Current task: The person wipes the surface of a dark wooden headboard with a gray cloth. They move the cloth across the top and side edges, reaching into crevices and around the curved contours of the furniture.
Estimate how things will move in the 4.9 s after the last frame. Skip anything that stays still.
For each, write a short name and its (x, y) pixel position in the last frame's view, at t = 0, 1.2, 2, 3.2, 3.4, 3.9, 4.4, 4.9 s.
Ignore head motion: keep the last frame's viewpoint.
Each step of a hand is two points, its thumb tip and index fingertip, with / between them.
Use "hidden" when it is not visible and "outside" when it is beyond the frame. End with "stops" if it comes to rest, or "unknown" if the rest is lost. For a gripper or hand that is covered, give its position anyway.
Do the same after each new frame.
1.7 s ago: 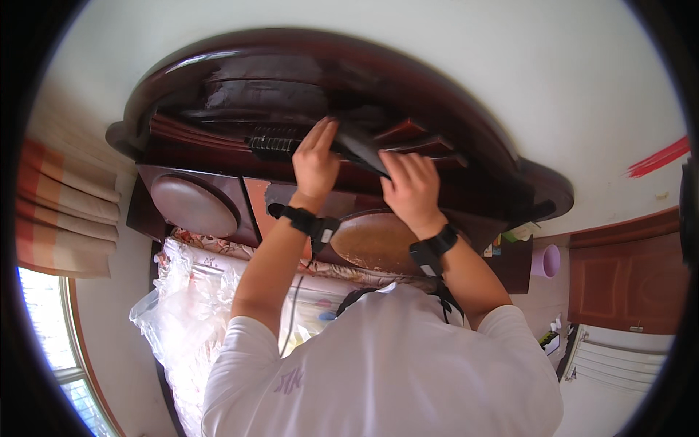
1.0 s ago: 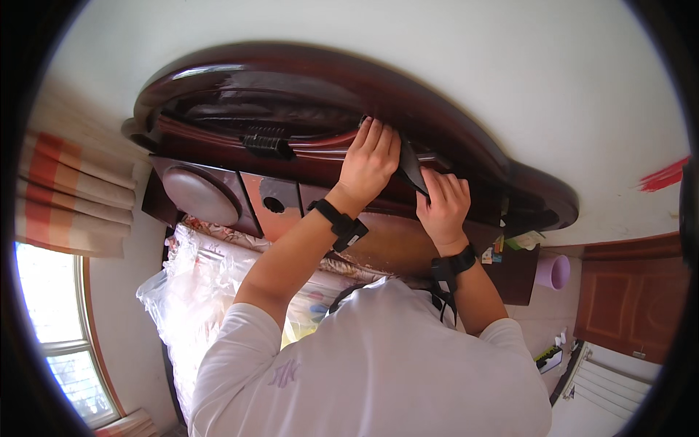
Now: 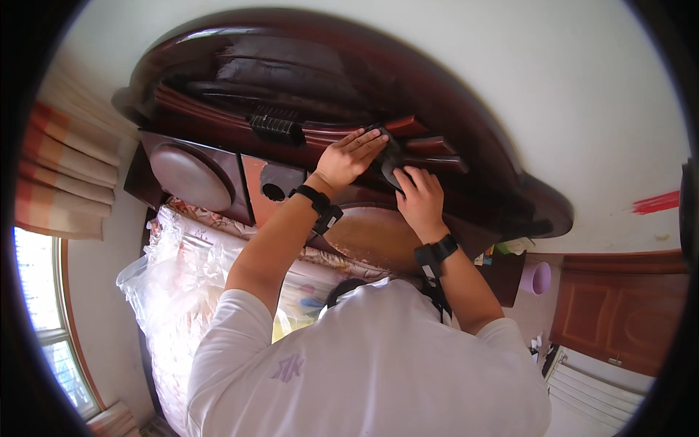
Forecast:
gray cloth: (390, 156) (333, 150) (191, 214) (284, 208) (310, 207) (382, 178) (393, 174) (411, 149)
left hand: (369, 155)/(384, 143) (318, 157)/(322, 151) (247, 213)/(251, 215) (251, 197)/(280, 174) (275, 202)/(303, 181) (365, 183)/(353, 158) (363, 185)/(351, 160) (385, 148)/(369, 152)
right hand: (400, 191)/(395, 171) (369, 158)/(362, 145) (427, 254)/(427, 247) (435, 261)/(436, 246) (415, 276)/(407, 249) (402, 203)/(419, 183) (425, 185)/(425, 173) (432, 151)/(447, 145)

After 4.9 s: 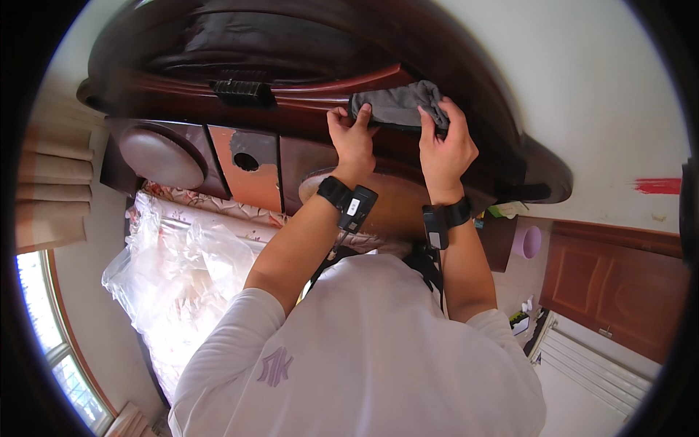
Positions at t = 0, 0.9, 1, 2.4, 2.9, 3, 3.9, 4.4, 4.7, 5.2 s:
gray cloth: (398, 106) (397, 102) (396, 102) (291, 111) (274, 122) (295, 119) (366, 109) (415, 113) (408, 114) (415, 115)
left hand: (367, 105)/(348, 111) (379, 121)/(379, 102) (376, 122)/(377, 103) (273, 126)/(275, 114) (266, 141)/(261, 132) (287, 135)/(283, 124) (353, 128)/(358, 107) (394, 130)/(416, 112) (381, 129)/(402, 106) (390, 137)/(398, 118)
right hand: (422, 107)/(441, 100) (413, 111)/(418, 97) (411, 111)/(416, 97) (304, 120)/(303, 107) (294, 118)/(292, 110) (317, 117)/(313, 107) (388, 122)/(391, 96) (432, 134)/(439, 112) (426, 139)/(437, 108) (427, 124)/(438, 100)

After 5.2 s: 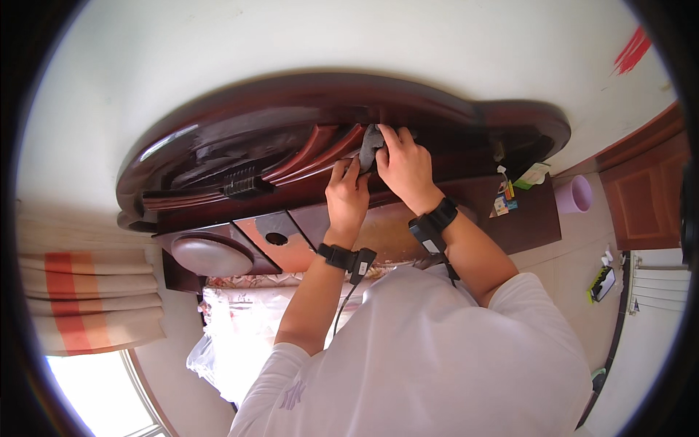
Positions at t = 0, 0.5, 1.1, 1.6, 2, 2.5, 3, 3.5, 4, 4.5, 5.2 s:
gray cloth: (369, 146) (344, 157) (351, 154) (358, 141) (340, 162) (307, 187) (296, 187) (295, 188) (290, 202) (317, 211) (349, 164)
left hand: (362, 175)/(358, 157) (350, 179)/(341, 163) (362, 178)/(354, 165) (367, 169)/(361, 157) (348, 184)/(341, 174) (317, 204)/(305, 195) (293, 208)/(282, 200) (287, 201)/(285, 195) (295, 224)/(279, 221) (305, 225)/(315, 214) (340, 183)/(353, 179)
right hand: (383, 148)/(379, 124) (360, 150)/(354, 132) (365, 151)/(358, 131) (370, 145)/(363, 123) (353, 160)/(347, 141) (316, 180)/(308, 164) (306, 176)/(302, 169) (309, 163)/(305, 170) (298, 183)/(291, 181) (315, 175)/(311, 176) (343, 146)/(356, 127)

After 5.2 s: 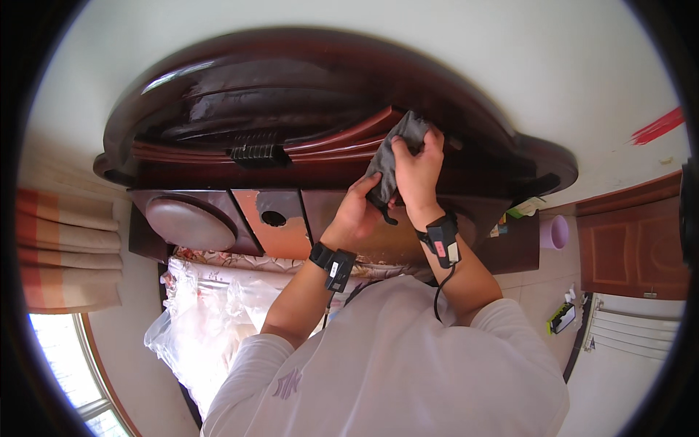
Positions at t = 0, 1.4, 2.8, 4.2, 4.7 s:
gray cloth: (393, 156) (286, 193) (279, 205) (283, 192) (291, 189)
left hand: (378, 173)/(390, 172) (277, 209)/(283, 206) (290, 209)/(283, 205) (276, 205)/(274, 202) (286, 201)/(283, 201)
right hand: (395, 137)/(411, 121) (289, 171)/(287, 167) (276, 183)/(269, 191) (297, 159)/(301, 161) (313, 154)/(314, 155)

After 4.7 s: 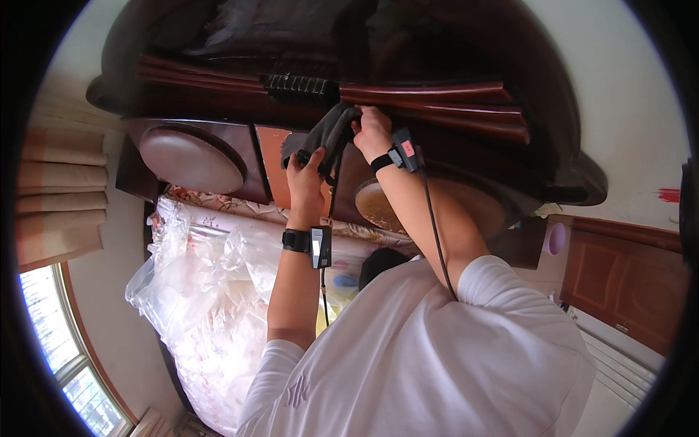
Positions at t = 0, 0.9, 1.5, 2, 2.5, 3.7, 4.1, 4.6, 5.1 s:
gray cloth: (327, 135) (322, 136) (368, 123) (463, 127) (506, 163) (498, 137) (501, 136) (497, 147) (483, 135)
left hand: (321, 149)/(315, 148) (312, 146)/(310, 148) (348, 128)/(343, 127) (433, 124)/(434, 122) (474, 161)/(478, 161) (530, 36)/(550, 32) (522, 17)/(529, 15) (495, 0)/(496, 0) (536, 25)/(525, 14)
right hand: (357, 102)/(358, 102) (353, 103)/(348, 109) (410, 110)/(399, 112) (496, 123)/(491, 122) (536, 158)/(529, 156) (497, 158)/(513, 133) (502, 150)/(517, 128) (503, 166)/(512, 143) (491, 148)/(491, 126)

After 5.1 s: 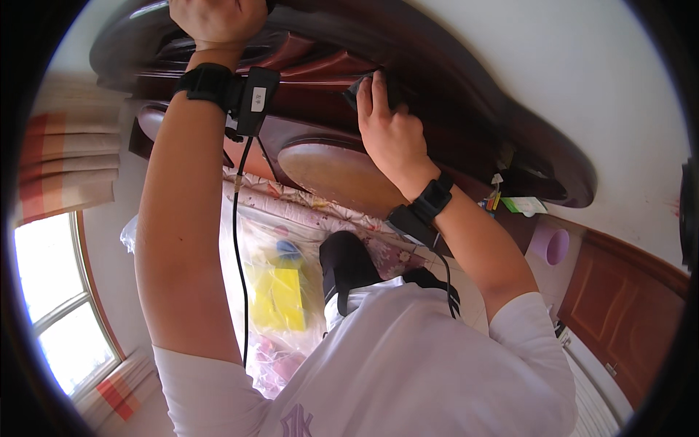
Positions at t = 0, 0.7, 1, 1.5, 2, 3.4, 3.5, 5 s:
gray cloth: (360, 93) (349, 99) (375, 92) (361, 96) (334, 97) (286, 108) (288, 110) (392, 131)
right hand: (378, 108)/(371, 81) (371, 114)/(358, 91) (402, 107)/(392, 82) (384, 105)/(380, 80) (352, 105)/(347, 82) (306, 84)/(302, 84) (313, 84)/(308, 84) (406, 115)/(420, 99)

